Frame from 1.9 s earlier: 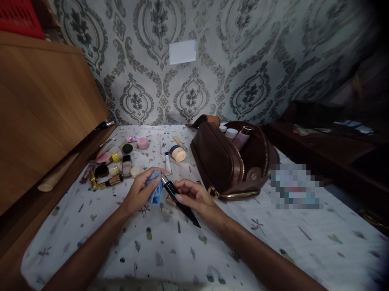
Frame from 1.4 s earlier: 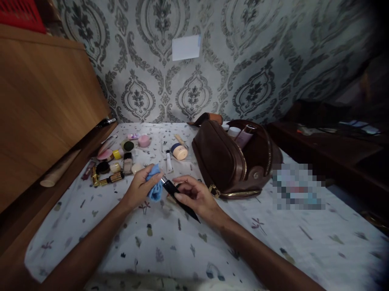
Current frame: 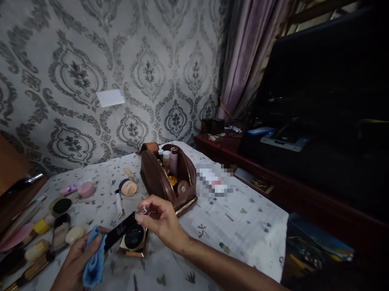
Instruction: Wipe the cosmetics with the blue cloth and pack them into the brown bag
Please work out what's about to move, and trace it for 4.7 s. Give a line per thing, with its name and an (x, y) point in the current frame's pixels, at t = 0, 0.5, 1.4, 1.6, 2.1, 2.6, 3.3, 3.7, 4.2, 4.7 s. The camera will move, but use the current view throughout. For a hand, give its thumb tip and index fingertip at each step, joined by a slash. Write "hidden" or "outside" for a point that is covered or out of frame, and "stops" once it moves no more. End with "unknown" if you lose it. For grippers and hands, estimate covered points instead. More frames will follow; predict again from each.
blue cloth: (94, 260) (97, 253) (97, 246) (98, 246) (99, 246) (102, 246) (105, 249) (104, 250) (111, 247) (113, 249)
black tube with silver cap: (123, 228) (129, 222) (175, 157) (176, 160) (174, 165) hidden hidden hidden hidden hidden
left hand: (107, 236)/(105, 232) (108, 231)/(106, 225) (105, 227)/(104, 225) (108, 227)/(106, 225) (108, 227)/(106, 225) (110, 227)/(110, 224) (111, 228)/(112, 225) (111, 228)/(112, 226) (122, 234)/(120, 231) (121, 237)/(118, 229)
right hand: (132, 221)/(139, 213) (142, 218)/(146, 212) (184, 148)/(179, 143) (180, 152)/(175, 149) (175, 158)/(171, 155) (172, 156)/(170, 154) (171, 155)/(173, 155) (170, 155)/(172, 156) (172, 190)/(167, 192) unknown

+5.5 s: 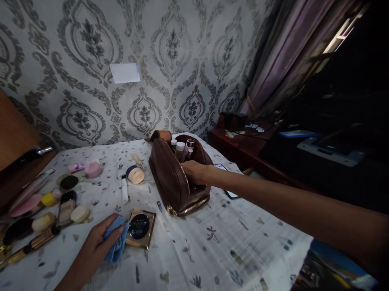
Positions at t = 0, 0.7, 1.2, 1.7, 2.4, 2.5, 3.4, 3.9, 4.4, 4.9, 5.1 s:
blue cloth: (117, 238) (116, 234) (116, 231) (109, 227) (123, 236) (121, 237) (116, 232) (128, 265) (108, 236) (113, 234) (116, 240)
square gold compact with black circle: (140, 228) (140, 228) (140, 228) (137, 227) (133, 236) (131, 238) (124, 246) (136, 238) (124, 243) (133, 225) (133, 225)

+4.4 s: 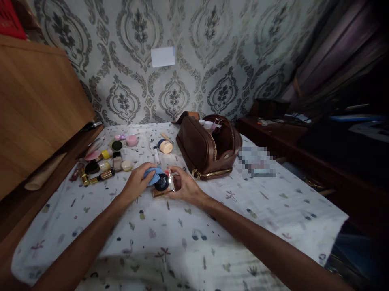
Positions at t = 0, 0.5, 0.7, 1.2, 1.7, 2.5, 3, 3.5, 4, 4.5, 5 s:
blue cloth: (153, 175) (156, 175) (158, 178) (172, 180) (153, 172) (149, 168) (173, 172) (149, 169) (152, 171) (154, 172) (155, 175)
square gold compact with black circle: (163, 183) (170, 173) (169, 174) (169, 172) (168, 173) (160, 177) (161, 177) (161, 178) (166, 170) (171, 165) (173, 163)
left hand: (156, 169)/(159, 169) (158, 171)/(161, 171) (160, 174)/(164, 173) (167, 184)/(172, 179) (156, 167)/(158, 166) (153, 163)/(152, 166) (171, 171)/(174, 171) (155, 160)/(153, 168) unknown
right hand: (163, 197)/(166, 169) (168, 185)/(176, 164) (168, 188)/(174, 164) (169, 189)/(174, 166) (172, 185)/(172, 161) (163, 180)/(162, 162) (161, 184)/(165, 172) (166, 180)/(165, 168) (171, 172)/(172, 158) (174, 168)/(177, 155) (176, 165)/(183, 154)

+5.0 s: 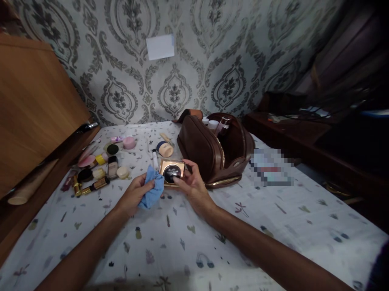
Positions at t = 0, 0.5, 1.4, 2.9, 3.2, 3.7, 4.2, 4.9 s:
blue cloth: (151, 188) (146, 182) (146, 181) (167, 203) (160, 192) (160, 196) (197, 156) (207, 164)
square gold compact with black circle: (172, 173) (170, 183) (170, 182) (172, 185) (172, 189) (187, 196) (242, 127) hidden
left hand: (159, 180)/(160, 180) (153, 173)/(152, 175) (153, 175)/(151, 180) (164, 198)/(168, 201) (160, 193)/(166, 181) (167, 186)/(169, 181) (196, 150)/(208, 137) (192, 161)/(219, 147)
right hand: (175, 177)/(184, 162) (170, 182)/(178, 173) (169, 184)/(174, 178) (172, 200)/(163, 172) (169, 207)/(166, 169) (195, 201)/(190, 193) (255, 130)/(256, 107) (230, 140)/(228, 133)

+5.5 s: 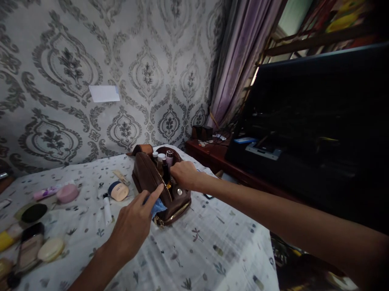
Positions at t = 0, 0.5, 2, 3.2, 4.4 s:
right hand: (176, 176)/(173, 176) (169, 169)/(167, 166) (177, 176)/(178, 178) (177, 178)/(172, 178) (176, 179)/(171, 180)

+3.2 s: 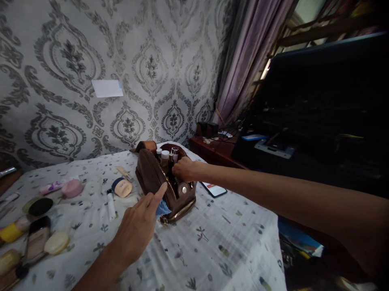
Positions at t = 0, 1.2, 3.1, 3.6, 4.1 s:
blue cloth: (162, 209) (162, 208) (165, 207) (147, 231) (120, 256)
left hand: (149, 212)/(165, 184) (149, 212)/(166, 184) (150, 211)/(166, 183) (129, 237)/(150, 212) (106, 261)/(121, 244)
right hand: (181, 176)/(176, 176) (181, 176)/(176, 178) (198, 191)/(195, 194) unknown

